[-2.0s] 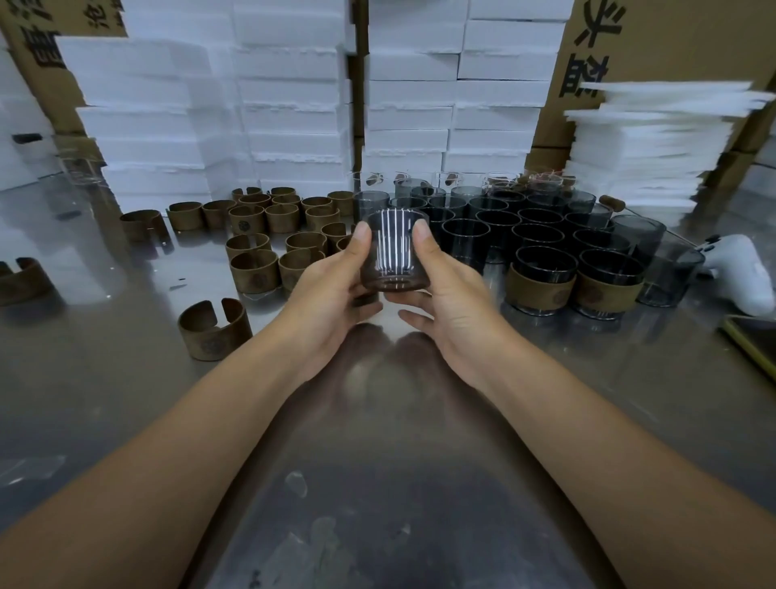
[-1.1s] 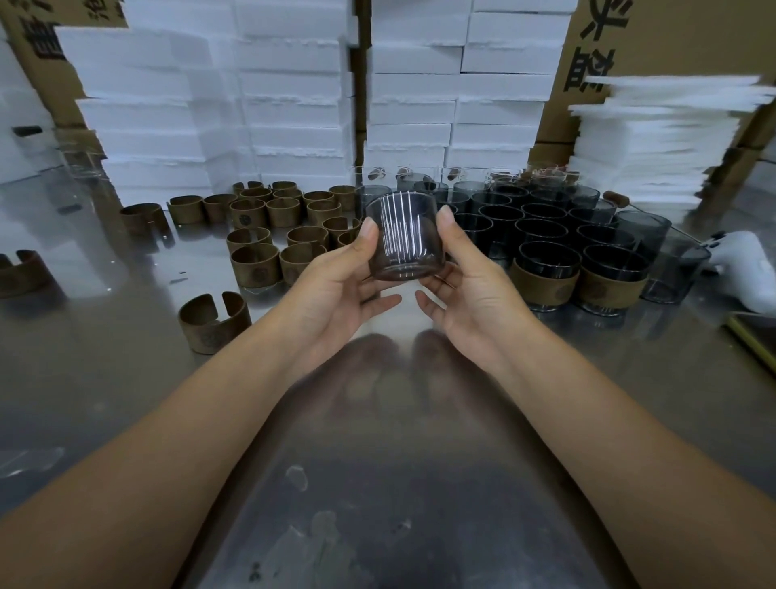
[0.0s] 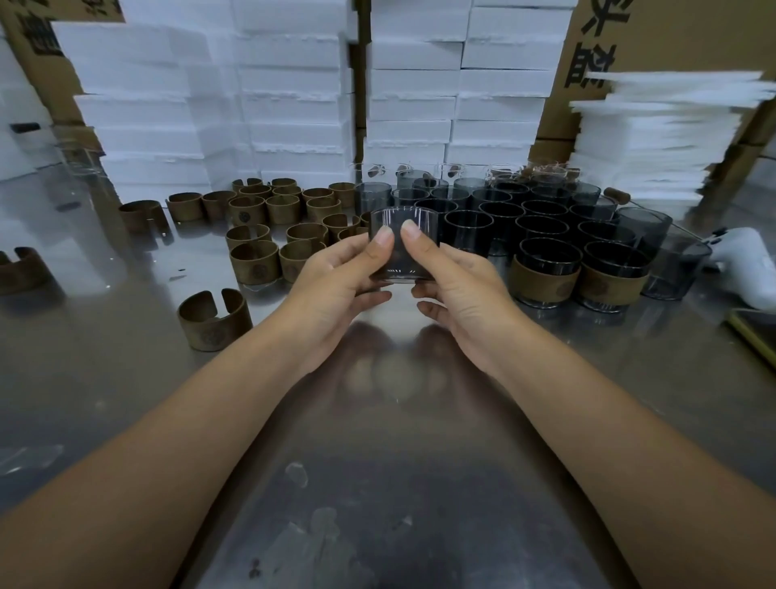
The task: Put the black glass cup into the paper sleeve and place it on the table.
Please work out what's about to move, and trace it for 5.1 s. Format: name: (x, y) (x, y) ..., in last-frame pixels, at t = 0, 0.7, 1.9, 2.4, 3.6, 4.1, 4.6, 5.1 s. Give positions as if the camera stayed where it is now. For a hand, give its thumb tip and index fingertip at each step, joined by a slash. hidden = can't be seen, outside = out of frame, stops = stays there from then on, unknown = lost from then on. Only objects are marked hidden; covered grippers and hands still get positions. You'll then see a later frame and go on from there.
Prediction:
black glass cup: (403, 244) (406, 237) (413, 243) (385, 223) (425, 243) (414, 258) (414, 260) (412, 266)
brown paper sleeve: (299, 257) (299, 257) (299, 257) (299, 257) (311, 262) (403, 211) (409, 226) (400, 231)
left hand: (391, 235)/(404, 243) (385, 230)/(394, 238) (433, 278)/(404, 221) (393, 232)/(395, 248) (326, 248)/(328, 248) (394, 232)/(392, 226) (422, 244)/(397, 178) (421, 248)/(394, 187)
right hand: (393, 228)/(386, 256) (426, 215)/(389, 254) (438, 216)/(412, 242) (401, 228)/(393, 238) (456, 217)/(428, 245) (433, 222)/(404, 249) (427, 218)/(412, 225) (445, 197)/(385, 227)

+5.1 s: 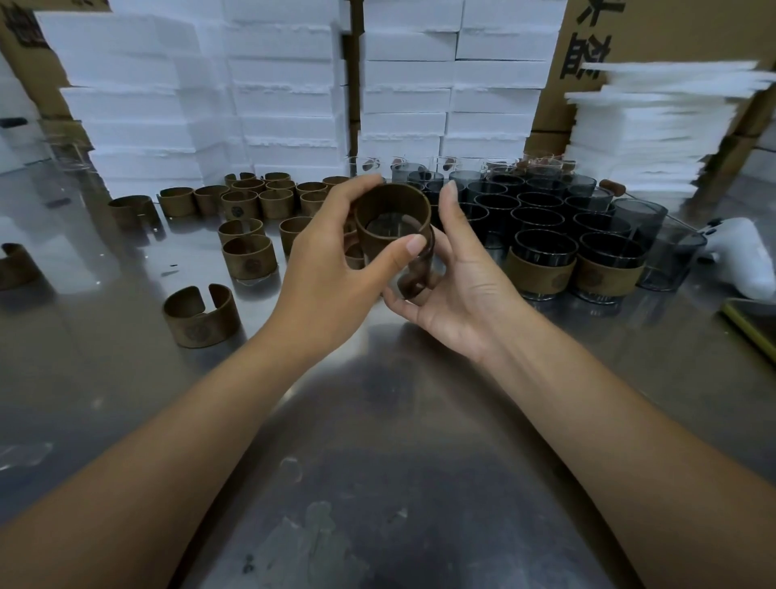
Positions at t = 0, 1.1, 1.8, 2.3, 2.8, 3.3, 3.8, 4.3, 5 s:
black glass cup: (406, 257) (402, 244) (397, 242) (398, 239) (390, 231) (391, 221) (393, 224) (422, 240) (414, 250)
brown paper sleeve: (393, 221) (396, 214) (393, 215) (397, 215) (389, 220) (390, 240) (391, 243) (416, 220) (412, 251)
left hand: (415, 240)/(388, 178) (392, 229)/(403, 219) (373, 216)/(395, 219) (372, 213)/(391, 215) (361, 215)/(387, 224) (360, 211)/(382, 214) (366, 221)/(381, 217) (394, 249)/(378, 230) (375, 242)/(382, 232)
right hand: (439, 187)/(379, 219) (418, 210)/(410, 212) (414, 219)/(404, 210) (417, 212)/(400, 209) (420, 202)/(385, 229) (425, 201)/(393, 223) (426, 210)/(390, 227) (430, 207)/(416, 214) (390, 243)/(428, 207)

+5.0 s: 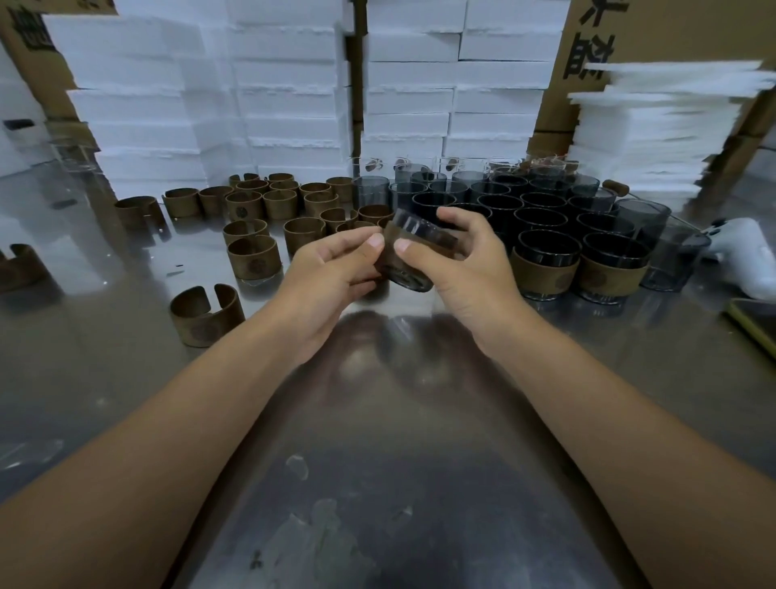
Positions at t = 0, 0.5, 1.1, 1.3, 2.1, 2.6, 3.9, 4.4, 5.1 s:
black glass cup: (418, 250) (461, 249) (494, 247) (496, 247) (506, 248) stops
brown paper sleeve: (416, 251) (457, 261) (483, 254) (487, 255) (505, 259) stops
black glass cup: (474, 213) (474, 213) (474, 213) (474, 213) (400, 241) (400, 259) (418, 238) (419, 240) (391, 243)
black glass cup with brown sleeve: (546, 264) (546, 264) (575, 263) (567, 262) stops
black glass cup with brown sleeve: (612, 267) (612, 267) (634, 272) stops
left hand: (379, 242)/(386, 232) (374, 255)/(371, 216) (358, 270)/(359, 238) (349, 266)/(350, 237) (351, 255)/(366, 236) (355, 253)/(370, 238) (412, 252)/(421, 202) (404, 249)/(399, 196) (410, 239)/(400, 190)
right hand: (394, 244)/(431, 207) (441, 256)/(477, 210) (482, 255)/(505, 214) (477, 252)/(463, 202) (405, 262)/(402, 212) (377, 274)/(454, 206) (393, 236)/(419, 231) (396, 233)/(421, 231) (366, 271)/(387, 228)

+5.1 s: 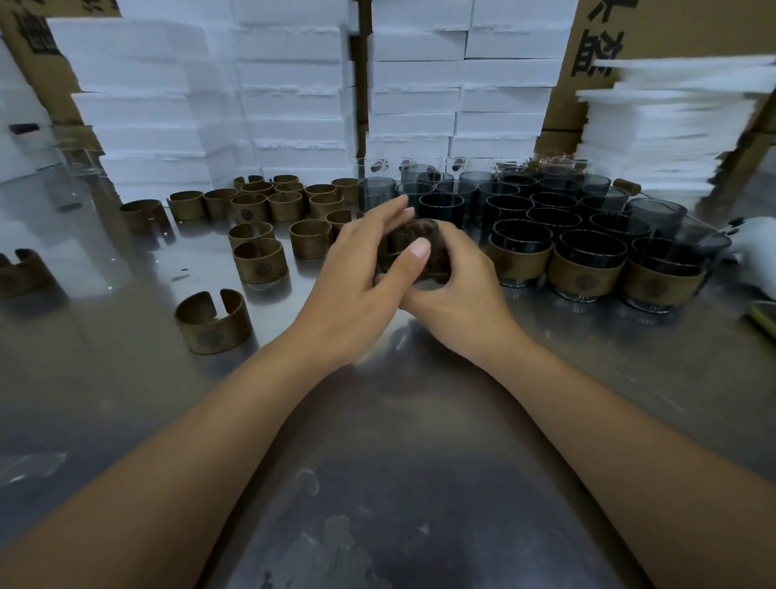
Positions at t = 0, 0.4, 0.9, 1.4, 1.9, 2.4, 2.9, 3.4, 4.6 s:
black glass cup: (413, 251) (425, 252) (438, 246) (419, 250) (423, 256) (439, 252) (408, 246) (387, 239) (404, 246)
left hand: (421, 243)/(410, 191) (444, 254)/(446, 208) (426, 252)/(415, 206) (421, 243)/(408, 199) (440, 245)/(445, 206) (415, 243)/(415, 214) (430, 263)/(410, 222) (413, 248)/(381, 197) (419, 274)/(406, 208)
right hand: (375, 275)/(396, 231) (385, 267)/(406, 234) (400, 247)/(428, 233) (381, 272)/(403, 228) (387, 274)/(405, 230) (400, 254)/(427, 231) (373, 267)/(404, 219) (440, 256)/(418, 244) (434, 233)/(390, 247)

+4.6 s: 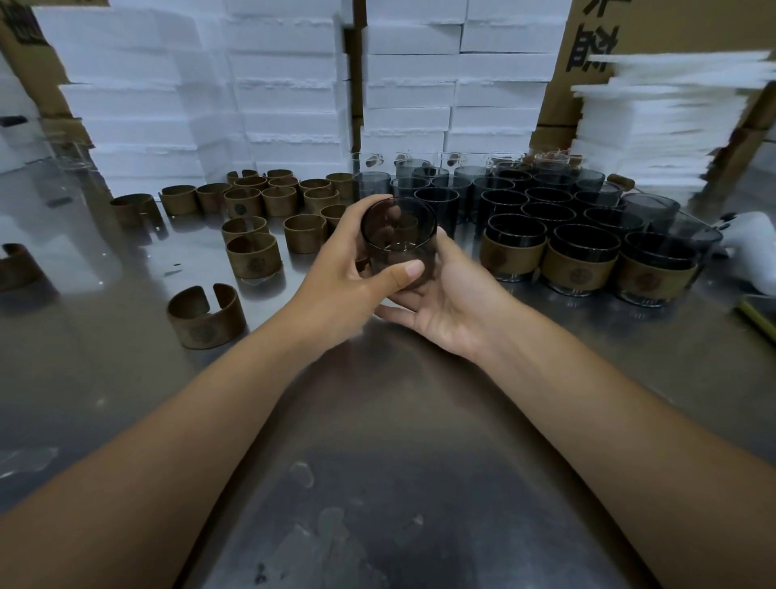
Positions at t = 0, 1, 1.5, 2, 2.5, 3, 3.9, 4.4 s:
black glass cup: (399, 240) (399, 242) (396, 238) (396, 240) (385, 237) (384, 231) (393, 228) (394, 225)
left hand: (414, 268)/(400, 201) (420, 267)/(399, 203) (414, 262)/(392, 202) (417, 268)/(397, 202) (393, 215)/(402, 228) (382, 212)/(394, 222) (368, 199)/(381, 218) (375, 206)/(389, 212)
right hand: (429, 227)/(385, 241) (428, 228)/(407, 231) (429, 217)/(378, 242) (422, 225)/(397, 248) (395, 201)/(372, 226) (385, 209)/(372, 226) (401, 202)/(389, 219) (391, 210)/(379, 223)

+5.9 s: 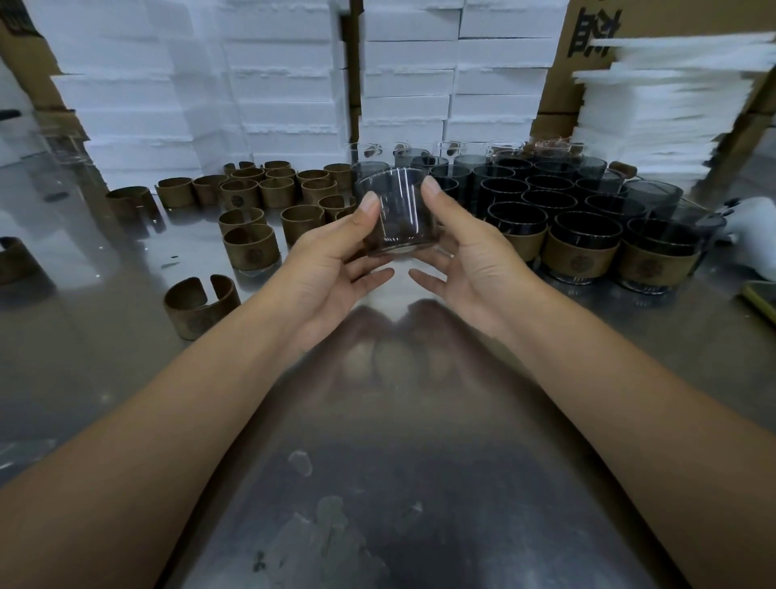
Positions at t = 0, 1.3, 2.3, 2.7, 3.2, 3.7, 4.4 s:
black glass cup: (396, 211) (402, 207) (394, 189) (428, 201) (428, 208) (414, 237) (415, 235)
brown paper sleeve: hidden hidden hidden (354, 251) (359, 213) (402, 192) (407, 203)
left hand: (378, 203)/(405, 213) (370, 189)/(400, 203) (382, 180)/(407, 222) (367, 257)/(360, 228) (350, 208)/(359, 210) (384, 201)/(388, 196) (417, 229)/(397, 155)
right hand: (413, 185)/(396, 202) (421, 179)/(399, 192) (399, 196)/(389, 206) (438, 190)/(428, 220) (437, 190)/(428, 217) (420, 200)/(414, 214) (456, 159)/(409, 201)

